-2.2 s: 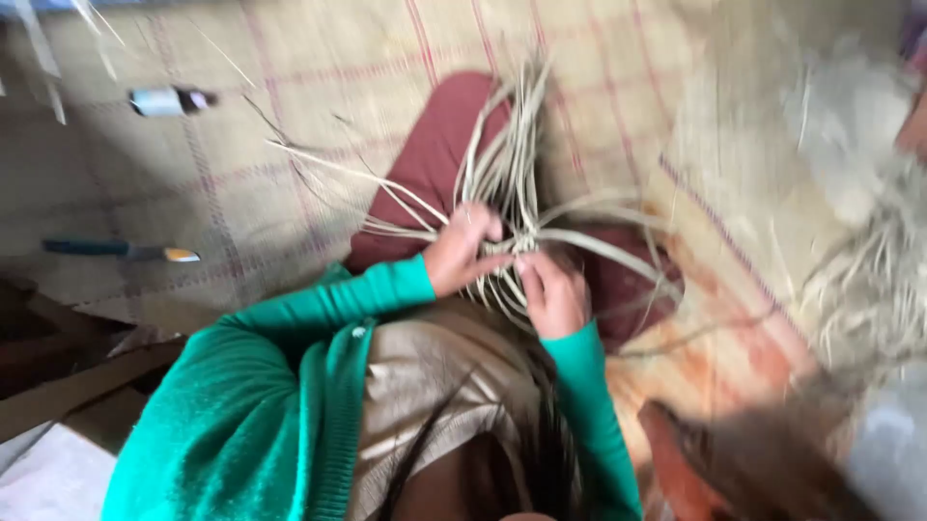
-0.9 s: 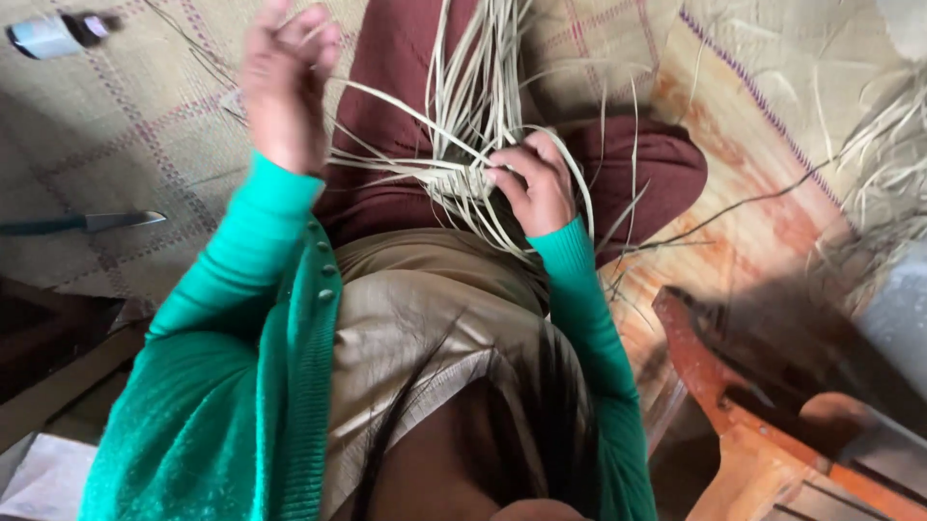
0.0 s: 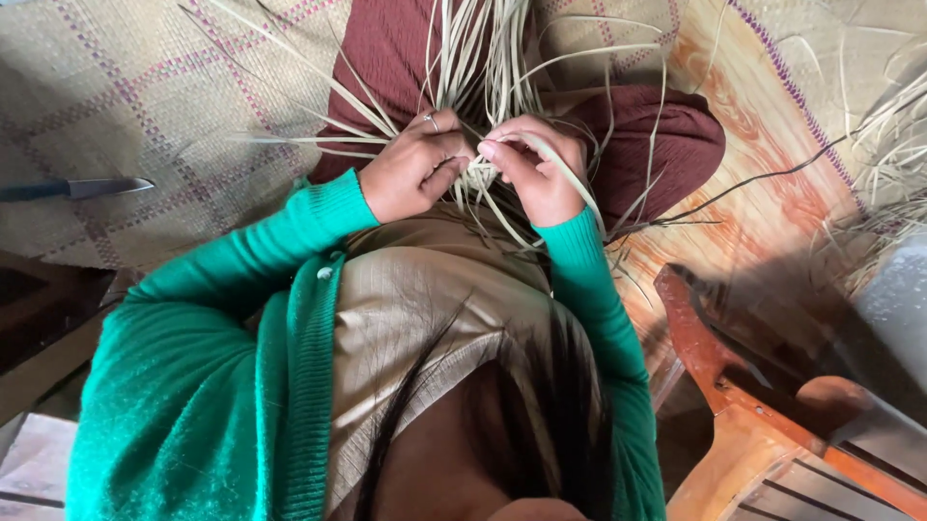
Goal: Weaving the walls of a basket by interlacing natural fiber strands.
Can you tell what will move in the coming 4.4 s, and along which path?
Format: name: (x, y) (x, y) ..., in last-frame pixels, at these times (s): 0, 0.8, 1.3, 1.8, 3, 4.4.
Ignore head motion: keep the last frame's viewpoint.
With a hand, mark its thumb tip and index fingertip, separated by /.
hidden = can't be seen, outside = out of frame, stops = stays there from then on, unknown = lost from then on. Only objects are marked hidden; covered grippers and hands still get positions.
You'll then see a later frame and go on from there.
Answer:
partly woven fiber basket with loose strands: (481, 162) (487, 151) (487, 159) (493, 153) (500, 155) (507, 156)
left hand: (467, 162)/(462, 165) (466, 156)/(464, 159) (476, 156)/(480, 155) (477, 157)/(478, 157) (495, 150)/(474, 158) (492, 165)/(480, 166)
right hand: (483, 147)/(487, 141) (579, 159)/(564, 166) (512, 160)/(497, 148) (515, 156)/(513, 136) (480, 184)/(482, 201) (599, 148)/(581, 154)

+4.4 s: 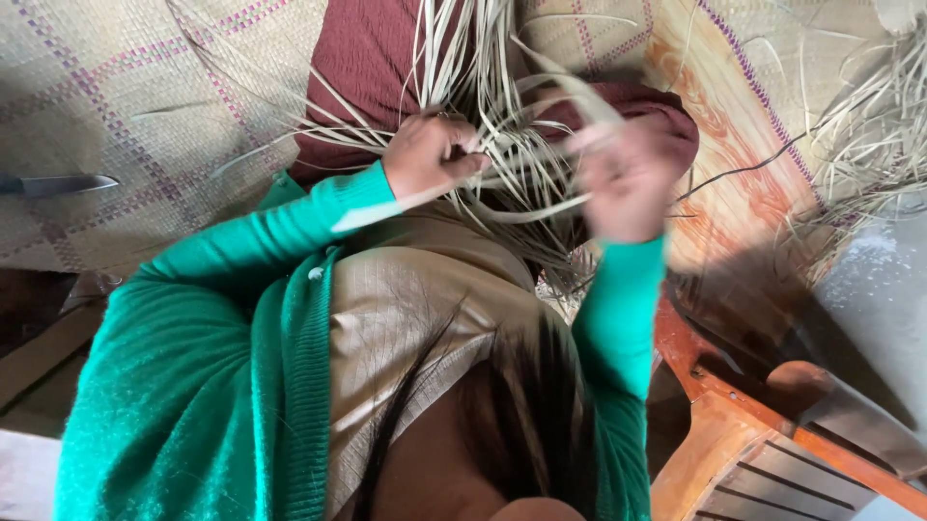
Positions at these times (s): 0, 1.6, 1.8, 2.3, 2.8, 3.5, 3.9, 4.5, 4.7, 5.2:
partly woven fiber basket with loose strands: (495, 151) (468, 158) (478, 160) (473, 159) (460, 159) (454, 157) (455, 159) (464, 166) (471, 151) (473, 150)
right hand: (588, 142)/(571, 149) (485, 145)/(483, 143) (493, 144)/(495, 133) (488, 144)/(488, 137) (472, 146)/(465, 145) (477, 153)/(466, 137) (475, 150)/(464, 147) (466, 136)/(475, 140) (437, 213)/(440, 212) (541, 152)/(537, 156)

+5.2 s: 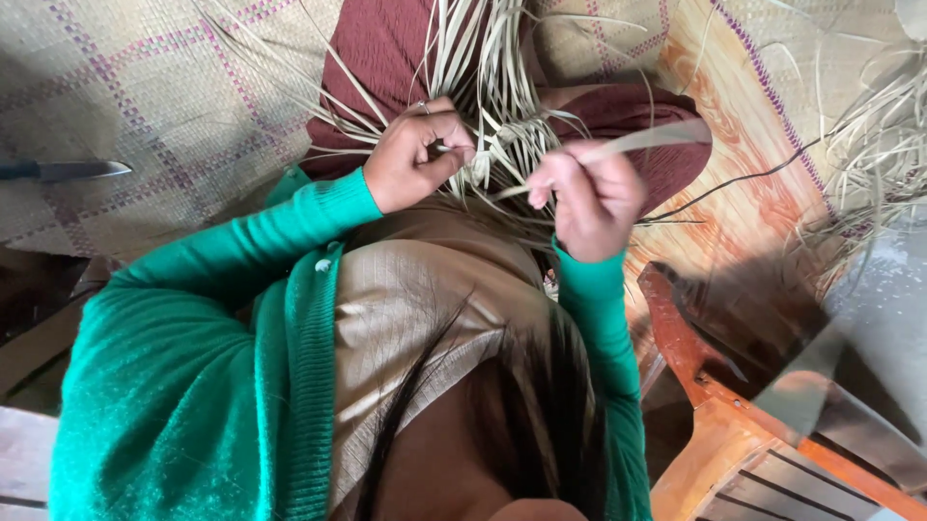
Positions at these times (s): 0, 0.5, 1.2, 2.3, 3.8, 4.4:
left hand: (468, 158)/(461, 159) (479, 154)/(473, 153) (479, 163)/(479, 160) (480, 152)/(463, 156) (491, 151)/(478, 149) (492, 154)/(480, 154)
right hand: (558, 156)/(554, 159) (495, 174)/(502, 179) (516, 111)/(513, 109) (476, 192)/(487, 182) (491, 166)/(515, 156) (520, 147)/(516, 129)

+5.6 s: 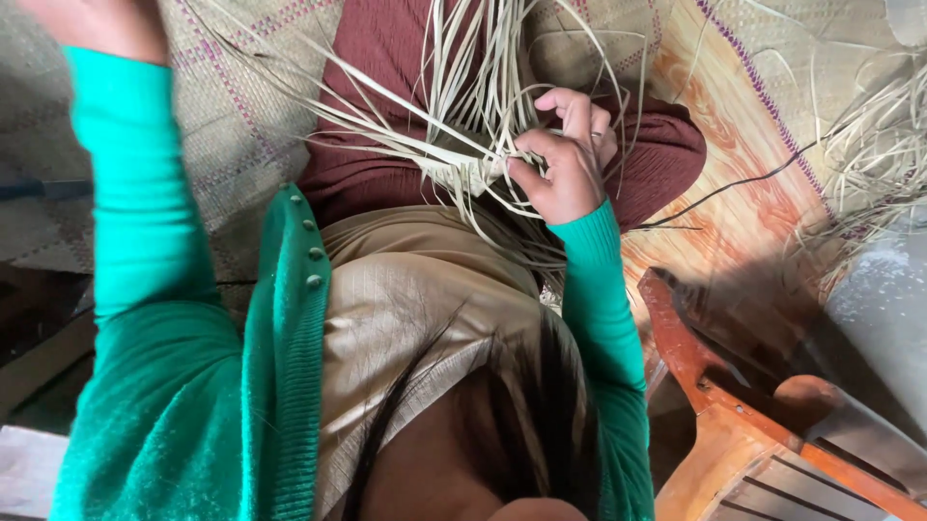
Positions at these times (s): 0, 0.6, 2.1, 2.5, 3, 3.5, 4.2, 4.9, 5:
partly woven fiber basket with loose strands: (481, 168) (488, 163) (488, 166) (490, 162) (488, 161) (487, 161) (498, 150) (481, 155) (486, 154)
left hand: (320, 26)/(316, 23) (469, 166)/(468, 161) (477, 168)/(475, 163) (471, 171)/(474, 172) (476, 165)/(484, 157) (478, 160)/(484, 156) (485, 171)/(480, 132) (474, 159)/(482, 145) (475, 156)/(491, 137)
right hand: (509, 168)/(519, 156) (508, 156)/(503, 146) (504, 148)/(501, 144) (505, 76)/(512, 79) (495, 139)/(497, 119) (498, 150)/(503, 139) (643, 168)/(652, 181) (490, 151)/(494, 136) (495, 154)/(497, 136)

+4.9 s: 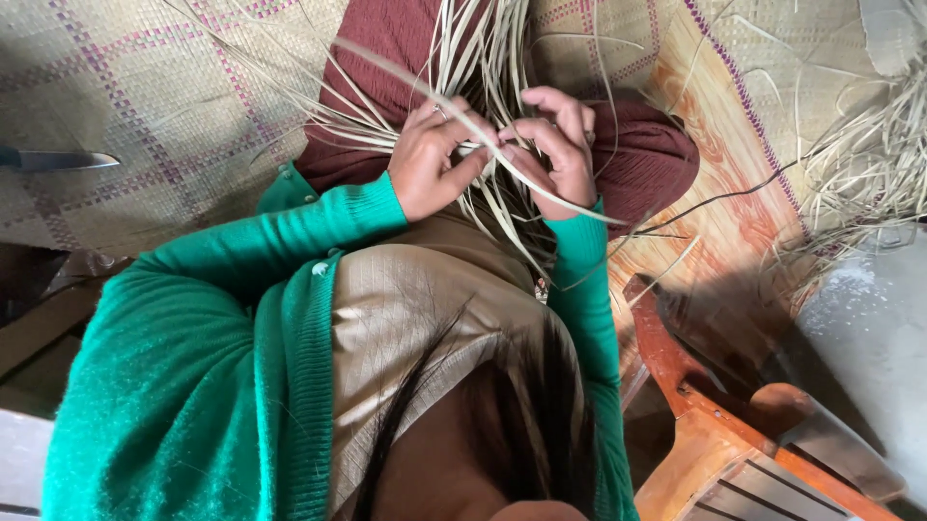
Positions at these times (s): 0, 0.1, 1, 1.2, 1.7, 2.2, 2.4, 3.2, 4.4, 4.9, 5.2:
partly woven fiber basket with loose strands: (490, 153) (494, 153) (489, 165) (508, 163) (500, 162) (480, 168) (480, 166) (494, 163) (501, 157) (493, 163) (503, 155)
right hand: (499, 150)/(503, 135) (503, 153)/(507, 135) (501, 155)/(513, 127) (507, 161)/(520, 121) (503, 174)/(514, 109) (504, 168)/(518, 129) (500, 162)/(511, 119) (504, 146)/(508, 137) (494, 194)/(492, 181) (515, 167)/(496, 153) (564, 152)/(553, 143)

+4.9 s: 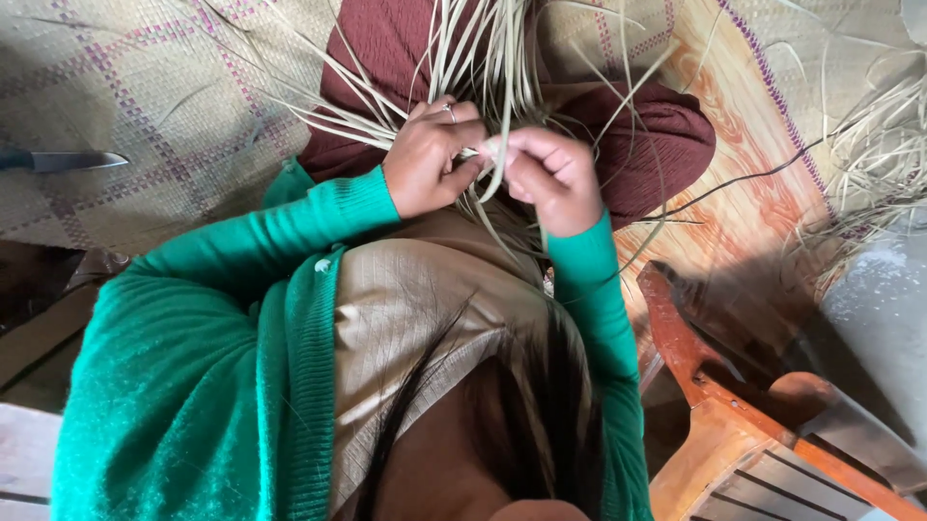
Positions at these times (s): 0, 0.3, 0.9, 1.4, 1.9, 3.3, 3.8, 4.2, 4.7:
partly woven fiber basket with loose strands: (490, 156) (499, 148) (497, 151) (486, 151) (485, 148) (483, 130) (487, 135) (496, 141) (503, 148)
left hand: (473, 163)/(482, 151) (475, 151)/(481, 148) (494, 151)/(480, 147) (480, 132)/(478, 135) (471, 116)/(475, 120) outside/(262, 25) (491, 102)/(489, 88) (493, 119)/(489, 107) (486, 146)/(468, 143)
right hand: (512, 160)/(491, 146) (561, 143)/(550, 134) (507, 163)/(513, 154) (478, 181)/(494, 134) (517, 164)/(517, 161) (514, 137)/(529, 105) (525, 118)/(525, 111) (527, 119)/(528, 114) (497, 185)/(494, 181)

